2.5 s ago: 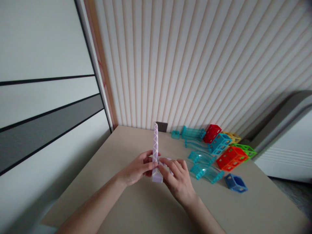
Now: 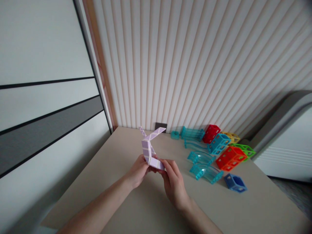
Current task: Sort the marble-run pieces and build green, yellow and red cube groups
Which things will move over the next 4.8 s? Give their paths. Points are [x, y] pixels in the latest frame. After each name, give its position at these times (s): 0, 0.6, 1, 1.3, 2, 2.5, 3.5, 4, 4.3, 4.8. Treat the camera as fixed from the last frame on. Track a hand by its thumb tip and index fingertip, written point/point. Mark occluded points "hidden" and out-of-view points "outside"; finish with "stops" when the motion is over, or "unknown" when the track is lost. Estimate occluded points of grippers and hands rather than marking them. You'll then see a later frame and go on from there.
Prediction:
purple snake twist puzzle: [150, 155] [149, 152] [149, 152] [149, 153] [152, 155] [153, 156] [148, 152] [151, 152] [140, 149] [139, 149]
left hand: [160, 159]/[157, 162] [151, 149]/[152, 152] [153, 153]/[152, 155] [155, 155]/[153, 154] [154, 156]/[161, 156] [155, 156]/[157, 162] [150, 149]/[149, 154] [157, 159]/[157, 150] [158, 160]/[152, 152] [159, 162]/[151, 151]
right hand: [162, 169]/[157, 161] [162, 169]/[161, 155] [162, 163]/[153, 165] [164, 162]/[156, 168] [163, 162]/[158, 170] [160, 163]/[157, 167] [163, 164]/[161, 155] [162, 166]/[157, 165] [163, 161]/[161, 166] [163, 159]/[160, 175]

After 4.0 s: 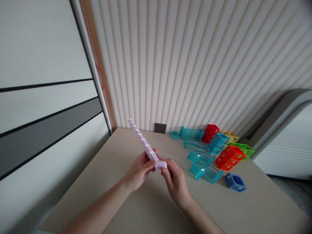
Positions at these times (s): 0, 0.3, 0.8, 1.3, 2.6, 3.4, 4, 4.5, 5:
purple snake twist puzzle: [150, 153] [139, 151] [138, 150] [133, 147] [131, 145] [134, 147] [135, 148] [134, 145] [132, 143]
left hand: [156, 160]/[156, 151] [157, 161]/[151, 153] [158, 163]/[150, 152] [151, 154]/[143, 147] [149, 152]/[141, 146] [152, 153]/[144, 149] [155, 160]/[146, 147] [155, 157]/[145, 150] [155, 155]/[145, 150]
right hand: [161, 167]/[156, 166] [162, 162]/[160, 167] [162, 160]/[160, 176] [166, 161]/[159, 171] [161, 163]/[156, 166] [155, 170]/[159, 169] [162, 167]/[155, 175] [156, 168]/[156, 173] [160, 165]/[161, 165]

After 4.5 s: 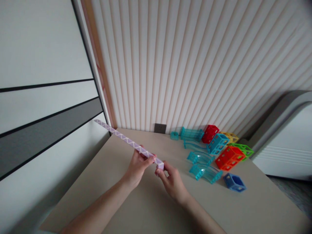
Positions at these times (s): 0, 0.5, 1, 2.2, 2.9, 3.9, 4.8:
purple snake twist puzzle: [135, 145] [132, 143] [135, 143] [158, 178] [207, 192] [217, 193] [222, 194]
left hand: [155, 157]/[145, 150] [155, 155]/[145, 151] [152, 153]/[150, 150] [141, 174]/[136, 157] [187, 200]/[189, 196] [194, 198]/[196, 194] [188, 196]/[190, 193]
right hand: [156, 168]/[156, 173] [160, 165]/[161, 165] [164, 163]/[162, 161] [225, 211]/[219, 196] [280, 219]/[265, 204] [288, 215]/[272, 202] [307, 222]/[300, 210]

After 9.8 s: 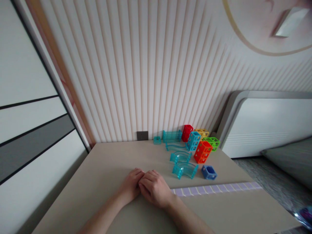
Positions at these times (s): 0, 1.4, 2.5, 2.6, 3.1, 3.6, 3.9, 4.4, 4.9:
teal curved track piece: [185, 168] [185, 168] [185, 168] [185, 168] [183, 167] [182, 167] [182, 167] [181, 167] [159, 164]
teal curved track piece: [185, 170] [185, 170] [185, 170] [185, 170] [183, 169] [183, 169] [182, 169] [181, 169] [159, 165]
teal curved track piece: [185, 172] [185, 172] [185, 172] [185, 172] [183, 171] [183, 171] [182, 171] [181, 171] [159, 167]
left hand: [142, 182]/[145, 182] [144, 182]/[146, 184] [145, 179]/[147, 182] [145, 179]/[147, 183] [145, 179]/[147, 182] [144, 179]/[147, 182] [145, 179]/[147, 182] [144, 179]/[147, 182] [145, 176]/[141, 157]
right hand: [141, 184]/[141, 189] [143, 184]/[144, 189] [190, 174]/[186, 159] [190, 175]/[186, 159] [191, 175]/[186, 163] [189, 176]/[186, 163] [189, 176]/[185, 164] [189, 176]/[184, 164] [164, 172]/[162, 160]

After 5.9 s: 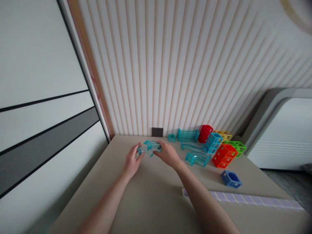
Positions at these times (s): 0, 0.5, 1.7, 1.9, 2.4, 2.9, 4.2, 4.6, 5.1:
teal curved track piece: [145, 147] [132, 146] [134, 147] stops
teal curved track piece: [154, 146] [157, 148] [149, 153] [144, 152] [114, 147] stops
teal curved track piece: [155, 148] [158, 150] [161, 152] stops
left hand: [142, 152]/[141, 144] [131, 147]/[128, 147] [149, 158]/[149, 149] [143, 152]/[142, 146] [114, 149]/[109, 148] [113, 150]/[109, 149] [125, 145]/[119, 138] [143, 152]/[143, 144] [143, 152]/[143, 144]
right hand: [155, 152]/[156, 144] [161, 153]/[163, 149] [156, 153]/[155, 151] [152, 155]/[150, 145] [144, 163]/[143, 154] [143, 167]/[144, 159] [200, 161]/[205, 149] [197, 160]/[201, 153] [197, 157]/[200, 153]

